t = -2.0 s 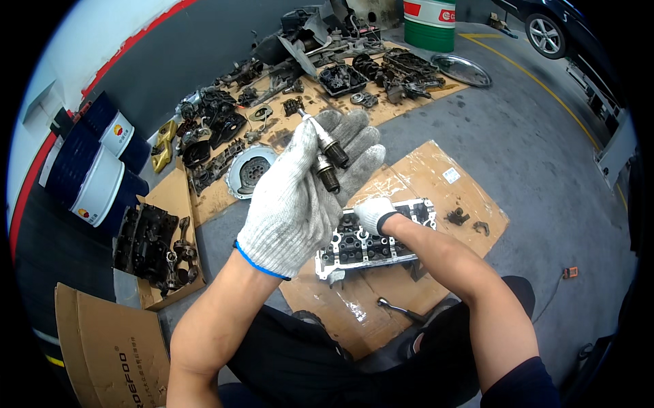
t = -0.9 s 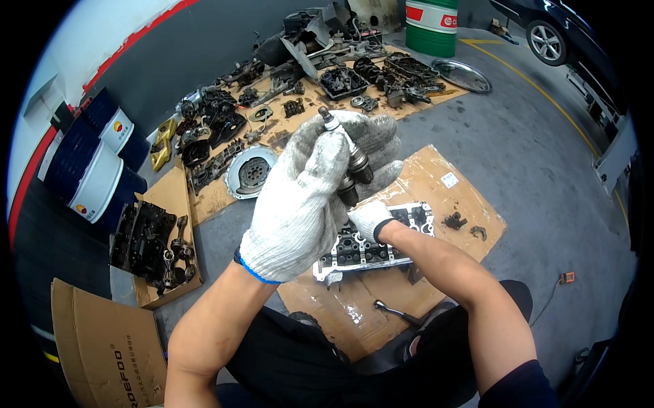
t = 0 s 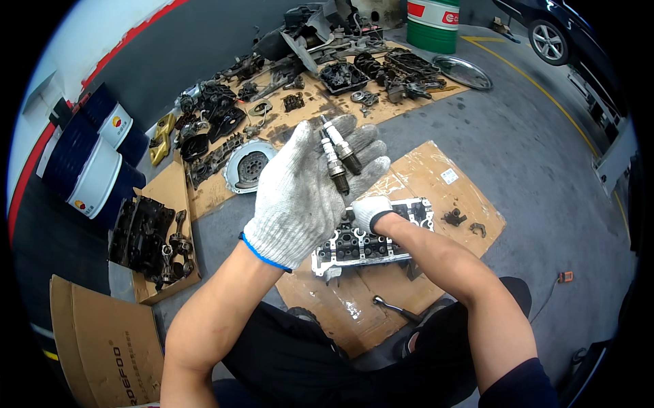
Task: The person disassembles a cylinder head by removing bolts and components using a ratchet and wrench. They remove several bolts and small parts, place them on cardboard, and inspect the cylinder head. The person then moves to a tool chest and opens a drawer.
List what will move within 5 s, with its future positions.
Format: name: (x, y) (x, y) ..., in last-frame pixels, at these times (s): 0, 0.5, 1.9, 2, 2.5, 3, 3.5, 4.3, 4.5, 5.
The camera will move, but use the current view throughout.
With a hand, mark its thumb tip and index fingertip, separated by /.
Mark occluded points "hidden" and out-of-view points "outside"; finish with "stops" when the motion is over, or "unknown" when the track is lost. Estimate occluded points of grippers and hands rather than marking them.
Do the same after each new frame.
bunch of spark plugs: (339, 158) (345, 163) (353, 165) (354, 165) (348, 166) (319, 175) (309, 188) (268, 160) (261, 167) (264, 166)
chrome extension bar with spark plug socket: (360, 226) (363, 226) (361, 226) (361, 226) (358, 225) (359, 190) (373, 124) (343, 193) (337, 204) (328, 220)
left hand: (302, 122)/(353, 122) (328, 133)/(356, 129) (372, 180)/(361, 147) (372, 179)/(361, 147) (367, 179)/(356, 146) (331, 155)/(334, 158) (321, 158)/(331, 170) (261, 138)/(273, 144) (253, 142)/(269, 148) (253, 141)/(269, 143)
right hand: (360, 217)/(359, 215) (363, 217)/(363, 214) (358, 211)/(356, 207) (357, 211)/(354, 207) (354, 211)/(353, 208) (360, 162)/(366, 163) (417, 67)/(412, 84) (340, 157)/(354, 156) (331, 174)/(345, 172) (321, 208)/(330, 202)

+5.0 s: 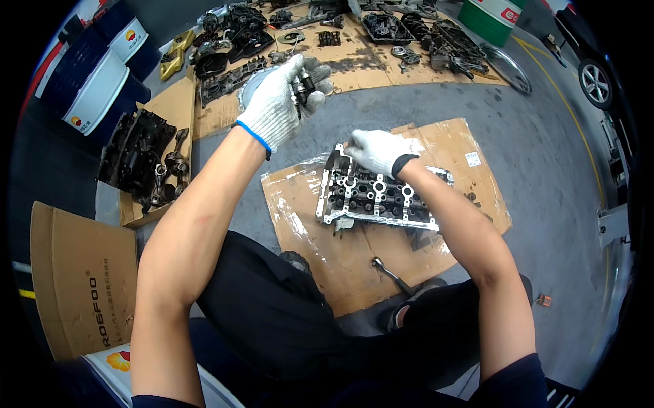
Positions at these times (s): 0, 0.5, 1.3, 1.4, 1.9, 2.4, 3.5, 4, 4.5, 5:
bunch of spark plugs: (301, 88) (312, 94) (314, 101) stops
left hand: (296, 57)/(313, 64) (309, 63)/(323, 74) (318, 75)/(327, 82) (317, 75)/(327, 83) (320, 76)/(329, 84) stops
right hand: (348, 151)/(358, 147) (353, 168)/(357, 164) (354, 167)/(355, 163) (354, 169)/(356, 165) (357, 169)/(360, 169) (352, 171)/(353, 168) stops

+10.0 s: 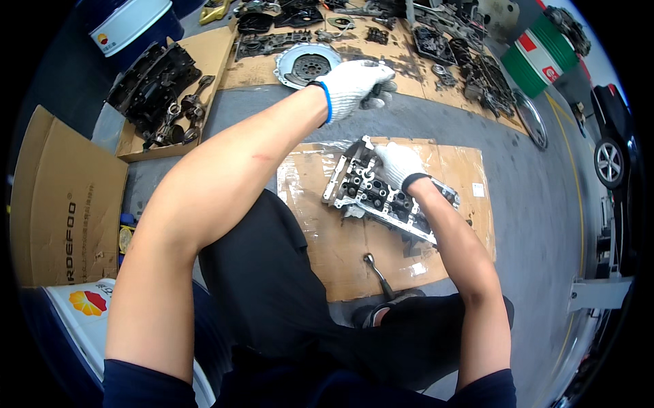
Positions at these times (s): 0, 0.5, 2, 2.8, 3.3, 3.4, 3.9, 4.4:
bunch of spark plugs: (375, 90) (376, 91) (449, 161) (438, 202) (472, 199) (469, 199) (462, 216) (462, 216)
chrome extension bar with spark plug socket: (373, 164) (374, 168) (501, 183) (443, 259) (426, 257) (423, 258) (430, 258) (444, 271)
left hand: (391, 70)/(392, 82) (390, 73)/(391, 82) (438, 180)/(428, 177) (437, 184)/(432, 191) (464, 199)/(462, 200) (460, 201)/(459, 201) (481, 189)/(477, 188) (403, 80)/(377, 97)
right hand: (381, 163)/(380, 158) (381, 161)/(379, 161) (553, 185)/(544, 184) (452, 277)/(448, 277) (428, 278)/(435, 277) (426, 278)/(433, 278) (432, 279)/(437, 277) (488, 241)/(488, 241)

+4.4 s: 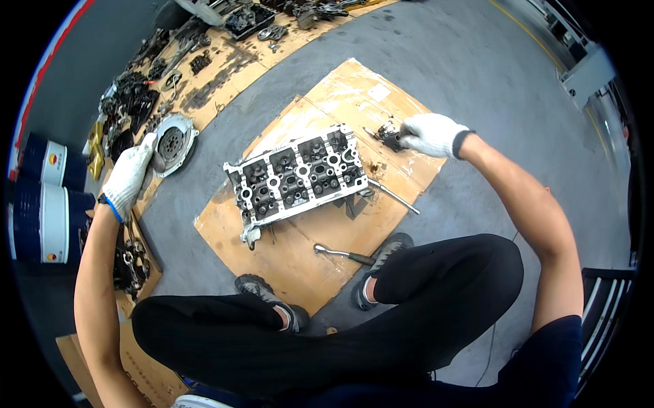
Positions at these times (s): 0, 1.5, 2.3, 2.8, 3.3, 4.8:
left hand: (157, 139)/(159, 168) (193, 228)/(193, 218) (195, 226)/(195, 216) (196, 223)/(195, 213) stops
right hand: (404, 144)/(409, 141) (373, 193)/(378, 187) (373, 196)/(379, 188) (374, 194)/(380, 189) (378, 195)/(380, 188) (372, 193)/(380, 185)

